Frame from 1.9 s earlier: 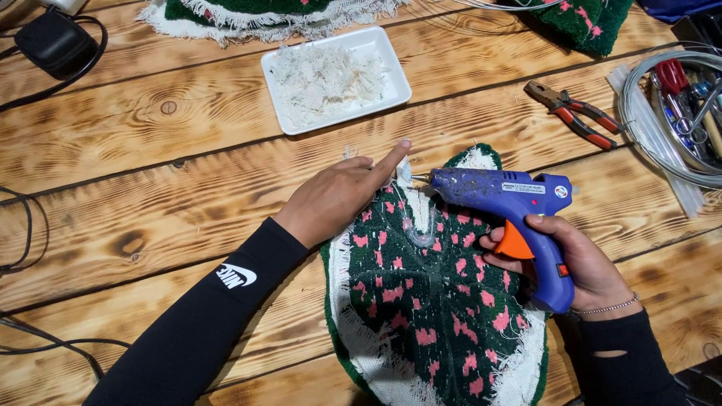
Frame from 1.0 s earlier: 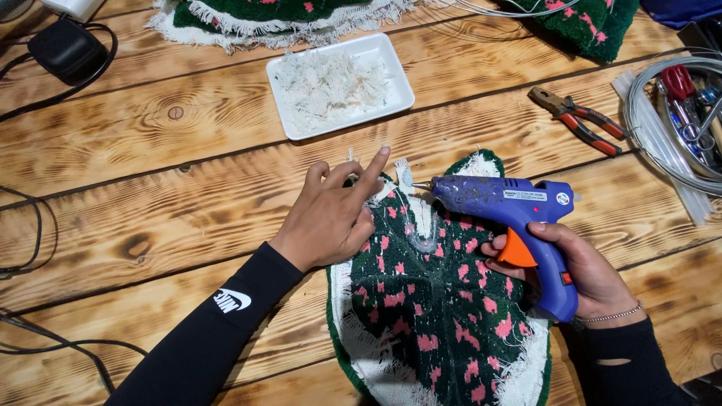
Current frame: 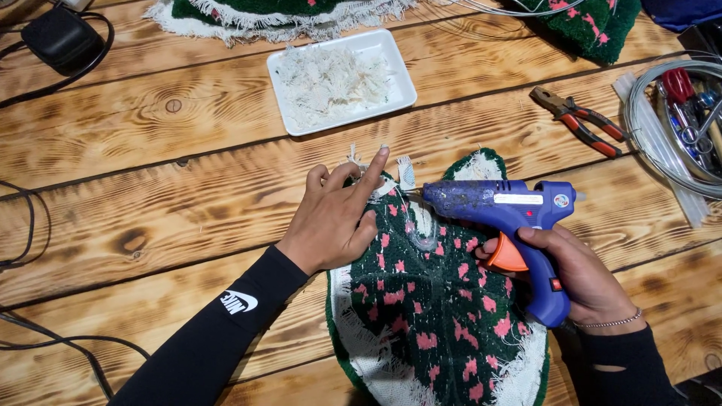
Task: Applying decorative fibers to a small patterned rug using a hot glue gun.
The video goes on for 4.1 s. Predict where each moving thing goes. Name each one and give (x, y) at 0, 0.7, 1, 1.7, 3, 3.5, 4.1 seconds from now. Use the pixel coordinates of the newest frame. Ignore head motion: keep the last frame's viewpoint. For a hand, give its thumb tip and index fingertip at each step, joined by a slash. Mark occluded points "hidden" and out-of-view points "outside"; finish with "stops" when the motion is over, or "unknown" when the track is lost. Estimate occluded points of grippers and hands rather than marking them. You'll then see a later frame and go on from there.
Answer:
blue hot glue gun with orange trigger: (510, 210) (510, 208) (507, 211) (510, 212) (516, 225) (505, 216) (506, 221)
left hand: (368, 218)/(377, 146) (369, 197)/(374, 127) (405, 156)/(402, 149) (426, 175)/(438, 139) (423, 178)/(438, 142) (419, 184)/(438, 144) (414, 180)/(434, 142)
right hand: (524, 229)/(496, 232) (515, 233)/(499, 230) (510, 235)/(499, 235) (511, 237)/(500, 237) (517, 252)/(510, 250) (503, 245)/(496, 239) (506, 249)/(504, 241)

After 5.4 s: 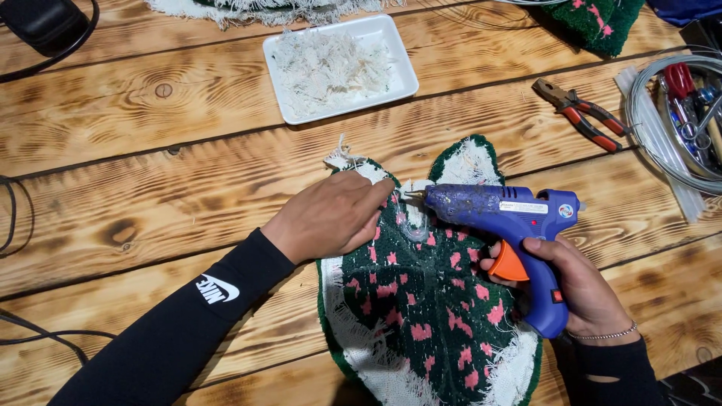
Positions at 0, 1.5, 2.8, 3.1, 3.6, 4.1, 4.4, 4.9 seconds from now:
left hand: (374, 219)/(386, 186) (368, 226)/(374, 185) (361, 212)/(365, 168) (363, 213)/(367, 159) (358, 214)/(367, 166) (363, 211)/(367, 158) (352, 213)/(356, 167) (356, 208)/(356, 154)

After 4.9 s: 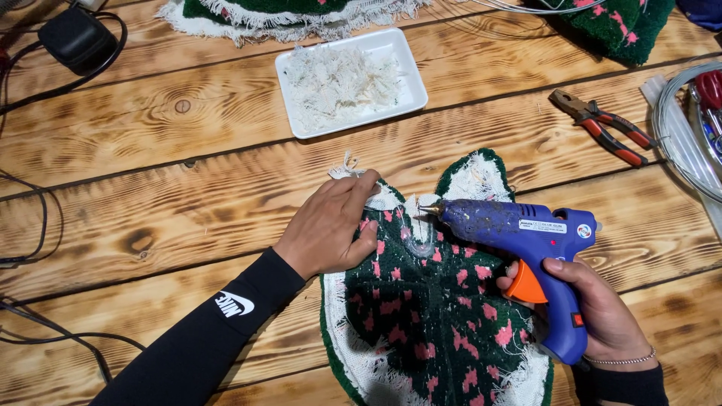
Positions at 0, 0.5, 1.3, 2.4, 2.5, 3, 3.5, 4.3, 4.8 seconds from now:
left hand: (371, 223)/(372, 171) (364, 222)/(363, 169) (364, 223)/(364, 178) (380, 202)/(371, 168) (379, 202)/(370, 166) (381, 203)/(365, 164) (384, 204)/(363, 159) stops
right hand: (549, 260)/(512, 268) (545, 260)/(511, 266) (543, 262)/(509, 269) (567, 282)/(520, 250) (571, 287)/(520, 249) (576, 329)/(520, 263) (572, 277)/(520, 251) (560, 267)/(514, 251) (558, 269)/(514, 256)

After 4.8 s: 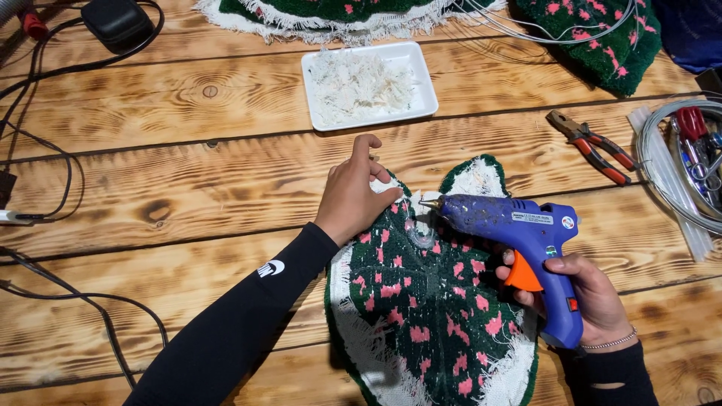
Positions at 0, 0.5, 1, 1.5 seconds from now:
left hand: (399, 195)/(380, 147) (395, 198)/(382, 146) (396, 199)/(384, 147) (387, 198)/(397, 169)

